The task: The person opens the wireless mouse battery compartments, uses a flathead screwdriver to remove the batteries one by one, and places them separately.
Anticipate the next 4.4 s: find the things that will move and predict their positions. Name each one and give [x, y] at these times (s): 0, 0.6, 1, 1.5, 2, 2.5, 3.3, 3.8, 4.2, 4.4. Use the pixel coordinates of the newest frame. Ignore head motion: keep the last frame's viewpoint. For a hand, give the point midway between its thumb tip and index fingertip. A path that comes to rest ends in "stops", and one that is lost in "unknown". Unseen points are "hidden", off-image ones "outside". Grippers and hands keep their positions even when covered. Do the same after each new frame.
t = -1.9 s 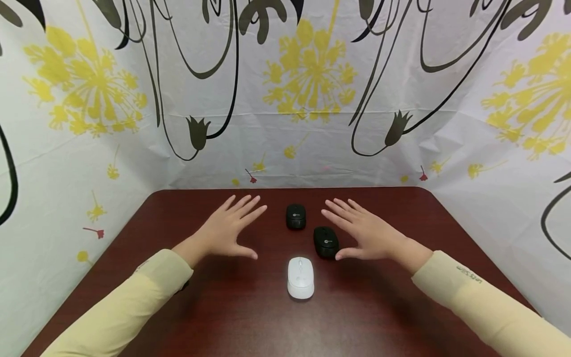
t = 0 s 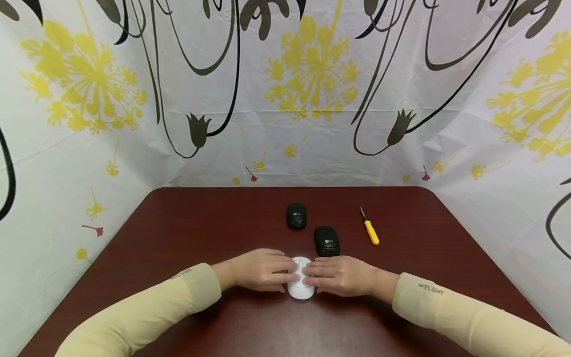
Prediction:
white wireless mouse: [301, 278] [301, 277] [301, 276] [301, 272] [301, 265] [301, 259] stops
left hand: [297, 285] [300, 283] [299, 280] [300, 275] [299, 265] [299, 257] [295, 247] [294, 247] [297, 255] [297, 258]
right hand: [315, 286] [316, 285] [316, 285] [317, 277] [316, 266] [315, 259] [312, 248] stops

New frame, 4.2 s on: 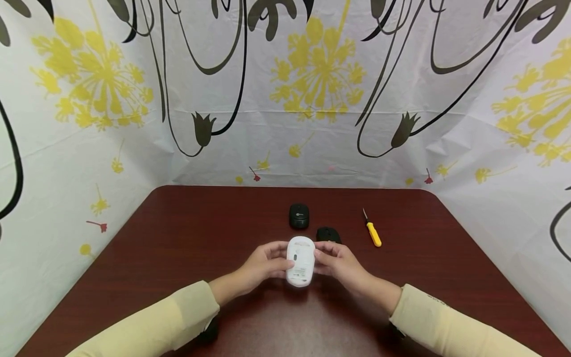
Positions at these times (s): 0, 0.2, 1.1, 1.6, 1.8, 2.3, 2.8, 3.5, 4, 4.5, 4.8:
white battery cover: [305, 246] [305, 245] [304, 249] [305, 249] [306, 251] [306, 251] [307, 250] [307, 247] [308, 243] [322, 235] [332, 240]
left hand: [300, 255] [300, 258] [299, 262] [300, 263] [300, 264] [300, 266] [301, 269] [300, 270] [300, 270] [297, 269] [296, 269]
right hand: [316, 249] [316, 249] [314, 249] [311, 250] [309, 253] [308, 255] [309, 255] [312, 248] [315, 243] [329, 236] [340, 241]

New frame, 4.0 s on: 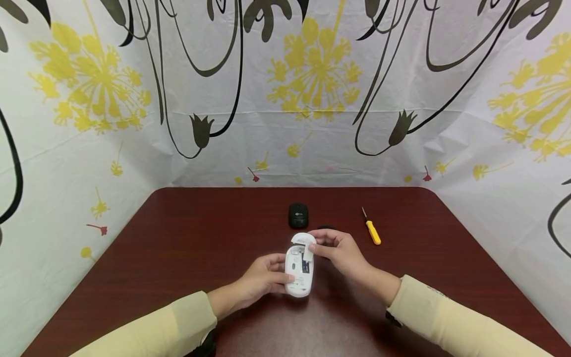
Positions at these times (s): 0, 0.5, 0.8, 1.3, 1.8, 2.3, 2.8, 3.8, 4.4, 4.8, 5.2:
white battery cover: [307, 242] [321, 234] [330, 239] [339, 253] [341, 270] [342, 276] [344, 278] stops
right hand: [313, 242] [328, 235] [339, 240] [348, 254] [348, 270] [348, 275] [352, 279] [353, 282] [353, 273] [358, 251] [374, 228]

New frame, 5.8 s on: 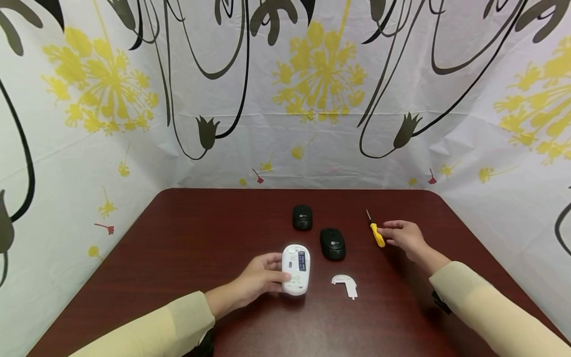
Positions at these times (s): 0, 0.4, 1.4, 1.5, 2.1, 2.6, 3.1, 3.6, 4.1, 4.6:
yellow-handled screwdriver: [375, 229] [375, 229] [376, 229] [377, 230] [373, 222] [360, 211] [348, 213] [345, 218] [340, 219] [327, 230]
right hand: [386, 227] [383, 232] [384, 236] [385, 235] [384, 224] [379, 212] [367, 210] [361, 206] [353, 204] [337, 217]

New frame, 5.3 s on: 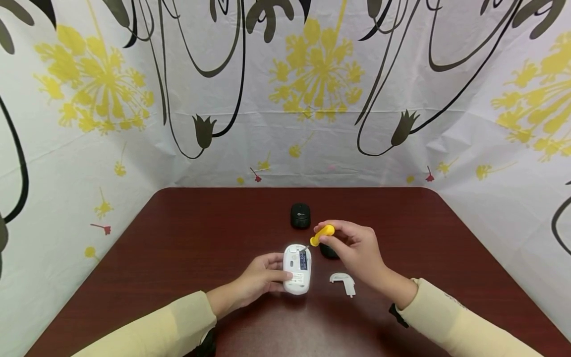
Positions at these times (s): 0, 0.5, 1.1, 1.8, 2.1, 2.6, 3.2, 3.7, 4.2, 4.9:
white wireless mouse: [297, 269] [298, 270] [298, 271] [298, 274] stops
yellow-handled screwdriver: [318, 239] [310, 252] [313, 242] [314, 240] [317, 235] [320, 230] [323, 231] [322, 233] [322, 235] [318, 236]
dark blue battery: [303, 260] [304, 262] [305, 262] [305, 265] stops
right hand: [324, 236] [312, 253] [315, 239] [316, 232] [320, 221] [327, 210] [331, 212] [329, 217] [329, 220] [325, 222]

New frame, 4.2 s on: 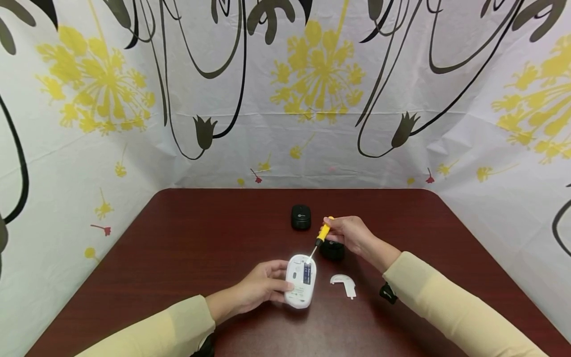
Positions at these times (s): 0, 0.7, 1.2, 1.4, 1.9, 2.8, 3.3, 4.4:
yellow-handled screwdriver: [322, 236] [319, 237] [325, 223] [325, 223] [319, 231] [324, 231] [323, 235] [321, 240]
right hand: [329, 221] [326, 223] [334, 204] [334, 205] [327, 217] [333, 212] [332, 220] [329, 226]

